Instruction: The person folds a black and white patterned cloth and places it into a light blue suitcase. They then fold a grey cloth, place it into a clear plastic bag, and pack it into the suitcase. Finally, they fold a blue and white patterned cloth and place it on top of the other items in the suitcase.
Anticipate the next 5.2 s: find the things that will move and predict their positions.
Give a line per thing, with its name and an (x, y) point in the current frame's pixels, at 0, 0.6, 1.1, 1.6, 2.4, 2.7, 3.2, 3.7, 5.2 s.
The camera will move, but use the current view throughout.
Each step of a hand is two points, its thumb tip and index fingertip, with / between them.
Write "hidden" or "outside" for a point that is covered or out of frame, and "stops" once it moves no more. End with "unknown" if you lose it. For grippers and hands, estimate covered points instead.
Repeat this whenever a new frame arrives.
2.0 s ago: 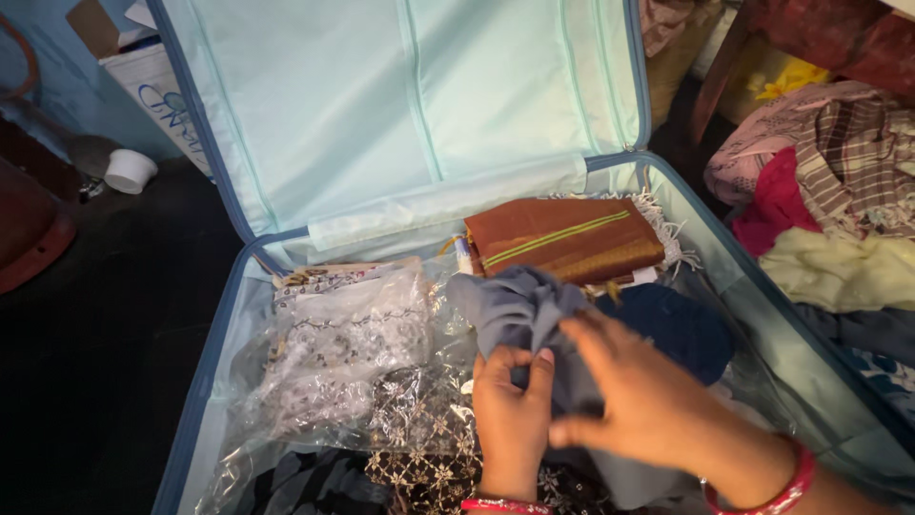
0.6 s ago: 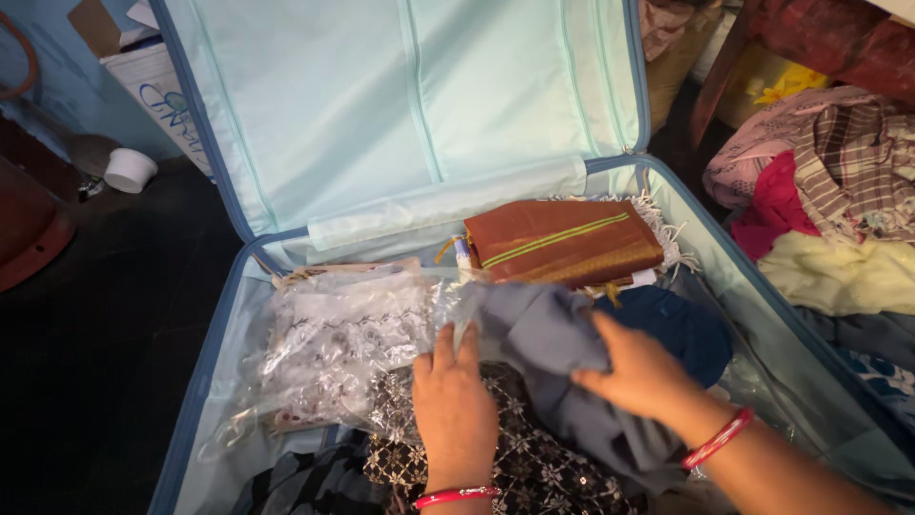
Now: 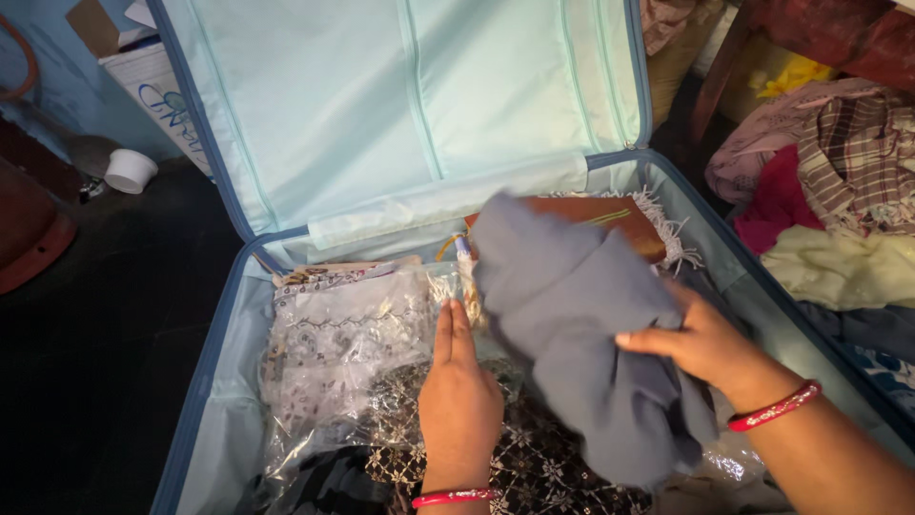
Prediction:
grey cloth: (586, 332) (628, 363) (593, 306) (593, 300) (574, 292) (565, 287) (518, 307) (476, 307) (517, 350)
clear plastic bag: (365, 358) (441, 278) (558, 276) (642, 320) (629, 327) (626, 324) (567, 330) (551, 339) (539, 346)
left hand: (472, 372)/(450, 301) (524, 379)/(549, 299) (586, 412)/(645, 349) (719, 462)/(754, 423) (573, 379)/(596, 310) (573, 378)/(598, 319) (501, 338)/(491, 315) (408, 344)/(398, 321) (473, 354)/(470, 338)
right hand: (625, 341)/(616, 297) (631, 314)/(618, 296) (654, 297)/(629, 300) (634, 299)/(607, 301) (621, 295)/(587, 295) (613, 292)/(592, 291) (598, 315)/(580, 282) (632, 319)/(642, 247) (566, 392)/(530, 310)

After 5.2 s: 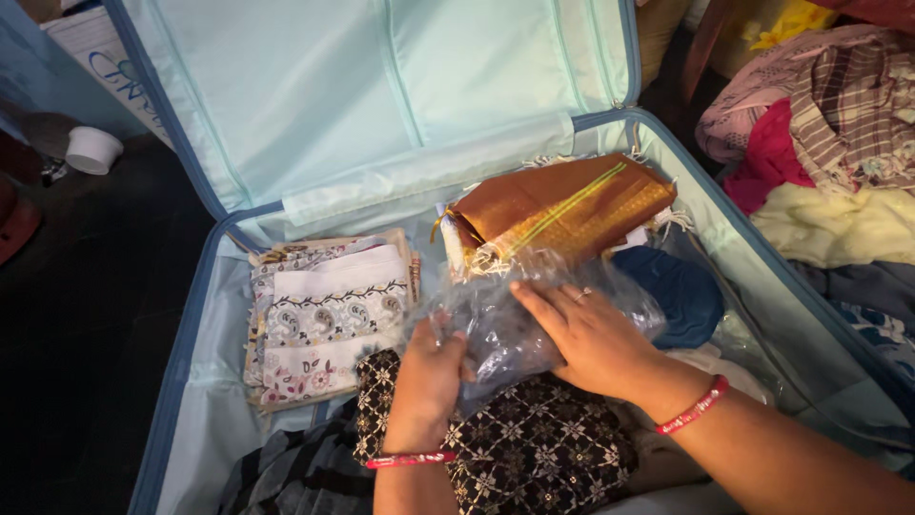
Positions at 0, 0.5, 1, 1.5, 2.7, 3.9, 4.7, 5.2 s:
grey cloth: (508, 326) (561, 234) (571, 297) (637, 333) (795, 437) (793, 453) outside outside
clear plastic bag: (529, 322) (575, 241) (591, 304) (637, 336) (790, 441) (781, 453) outside (788, 514)
left hand: (461, 332)/(459, 316) (498, 319)/(435, 287) (481, 328)/(509, 304) (558, 350)/(561, 320) (735, 359)/(714, 333) (712, 486)/(641, 357) (562, 413)/(508, 365) (555, 416)/(504, 370)
right hand: (558, 366)/(520, 285) (612, 261)/(605, 240) (635, 275)/(599, 278) (716, 188)/(684, 195) (742, 375)/(726, 300) (661, 348)/(701, 315) (642, 340)/(650, 307) (638, 341)/(646, 304)

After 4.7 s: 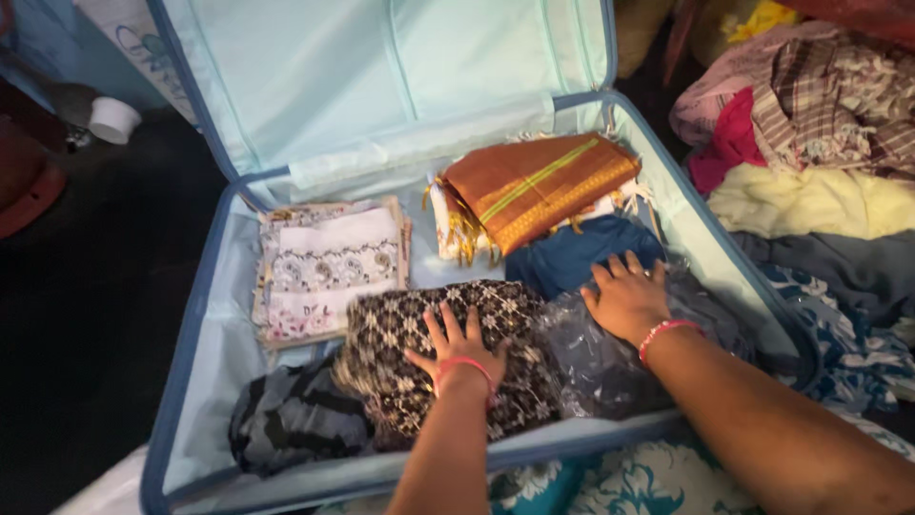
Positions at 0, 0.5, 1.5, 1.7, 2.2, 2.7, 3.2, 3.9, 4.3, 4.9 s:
grey cloth: (636, 358) (627, 359) (666, 327) stops
clear plastic bag: (629, 360) (624, 361) (662, 333) stops
blue and white floral cloth: (836, 329) (836, 329) (836, 329) (836, 329) (821, 332) (842, 221) (469, 298) (482, 292) (509, 237) (480, 272)
left hand: (510, 339)/(470, 303) (505, 343)/(468, 308) (499, 340)/(467, 309) (498, 337)/(466, 308) (497, 338)/(467, 309) (499, 333)/(469, 305) (376, 320)/(417, 296) (434, 326)/(422, 309) (430, 306)/(395, 286) (472, 315)/(467, 297)
right hand: (586, 289)/(597, 263) (583, 291)/(594, 262) (609, 265)/(613, 262) (683, 217)/(684, 211) (793, 316)/(798, 311) (785, 183)/(800, 164) (524, 354)/(515, 341) (562, 256)/(560, 252) (619, 228)/(605, 225) (540, 293)/(529, 289)

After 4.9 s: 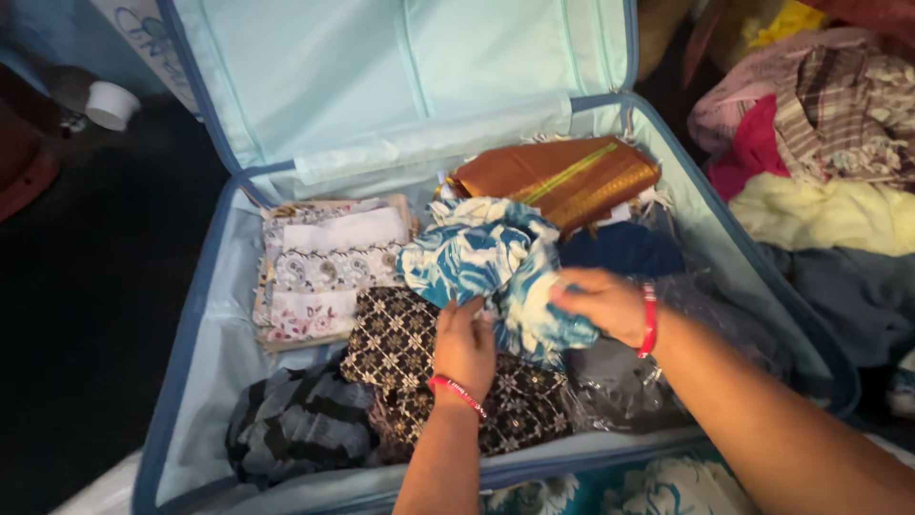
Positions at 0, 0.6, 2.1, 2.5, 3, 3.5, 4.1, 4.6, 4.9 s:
blue and white floral cloth: (493, 275) (541, 244) (564, 253) (552, 266) (536, 278) (527, 277) (475, 285) stops
left hand: (483, 319)/(477, 300) (423, 314)/(392, 287) (503, 261)/(490, 232) (490, 322)/(467, 304) (437, 311)/(418, 323) (438, 353)/(446, 334) (363, 325)/(334, 322) (330, 330)/(323, 328) (321, 329)/(315, 325)
right hand: (554, 297)/(542, 292) (702, 190)/(704, 182) (620, 272)/(613, 246) (591, 307)/(578, 297) (598, 301)/(606, 284) (648, 273)/(647, 243) (640, 284)/(652, 259) (657, 296)/(664, 275) (651, 291)/(648, 271)

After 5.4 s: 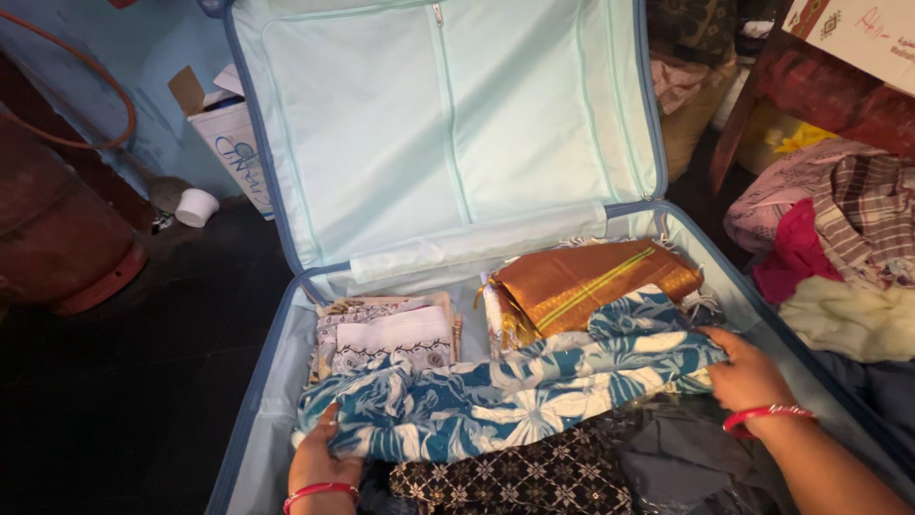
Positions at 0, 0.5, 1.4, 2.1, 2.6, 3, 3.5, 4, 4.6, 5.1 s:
blue and white floral cloth: (522, 389) (538, 341) (522, 430) (504, 401) (543, 378) (585, 403) (519, 411) (514, 412) (578, 376) (606, 371)
left hand: (332, 422)/(337, 401) (260, 411)/(257, 388) (291, 468)/(249, 457) (282, 451)/(247, 439) (283, 418)/(259, 394) (387, 446)/(374, 431) (394, 452)/(383, 439) (396, 434)/(369, 419) (440, 420)/(420, 393) (394, 417)/(369, 412)
right hand: (708, 366)/(700, 332) (722, 355)/(731, 314) (770, 462)/(758, 409) (699, 385)/(696, 339) (780, 325)/(818, 281) (838, 306)/(879, 269) (646, 445)/(632, 432) (660, 382)/(672, 349) (750, 320)/(729, 301) (806, 315)/(786, 290)

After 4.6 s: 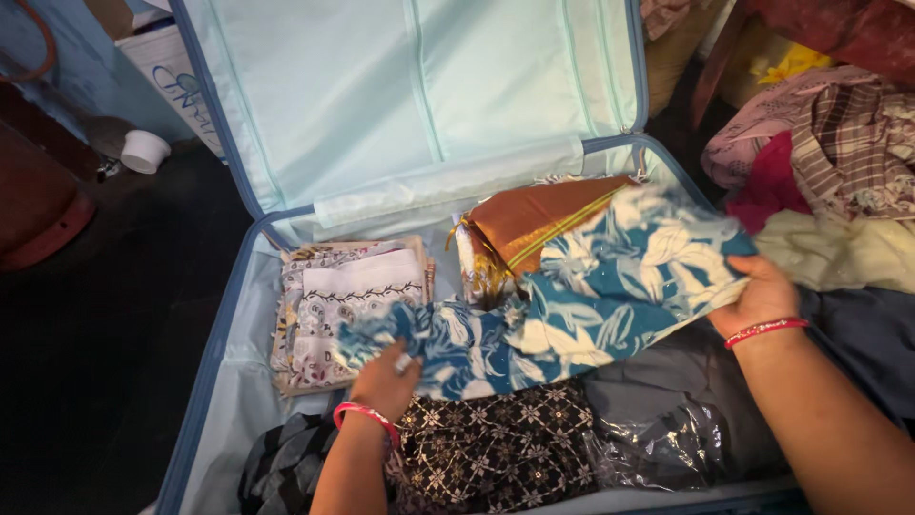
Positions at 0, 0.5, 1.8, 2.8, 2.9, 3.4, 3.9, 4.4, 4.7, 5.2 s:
blue and white floral cloth: (558, 315) (586, 309) (629, 295) (637, 292) (637, 291) (622, 318) (613, 314) (600, 319) (595, 319) (590, 323)
left hand: (421, 361)/(402, 336) (376, 359)/(351, 356) (445, 385)/(425, 355) (465, 372)/(476, 351) (469, 372)/(480, 356) (486, 402)/(463, 397) (485, 326)/(479, 311) (496, 307)/(455, 290) (503, 330)/(510, 284) (487, 305)/(480, 298)
right hand: (731, 256)/(712, 237) (787, 249)/(770, 225) (813, 229)/(832, 208) (805, 226)/(826, 213) (816, 228)/(836, 219) (833, 231)/(852, 221) (808, 222)/(826, 212) (764, 234)/(771, 228) (746, 232)/(752, 225) (740, 228)/(749, 219)

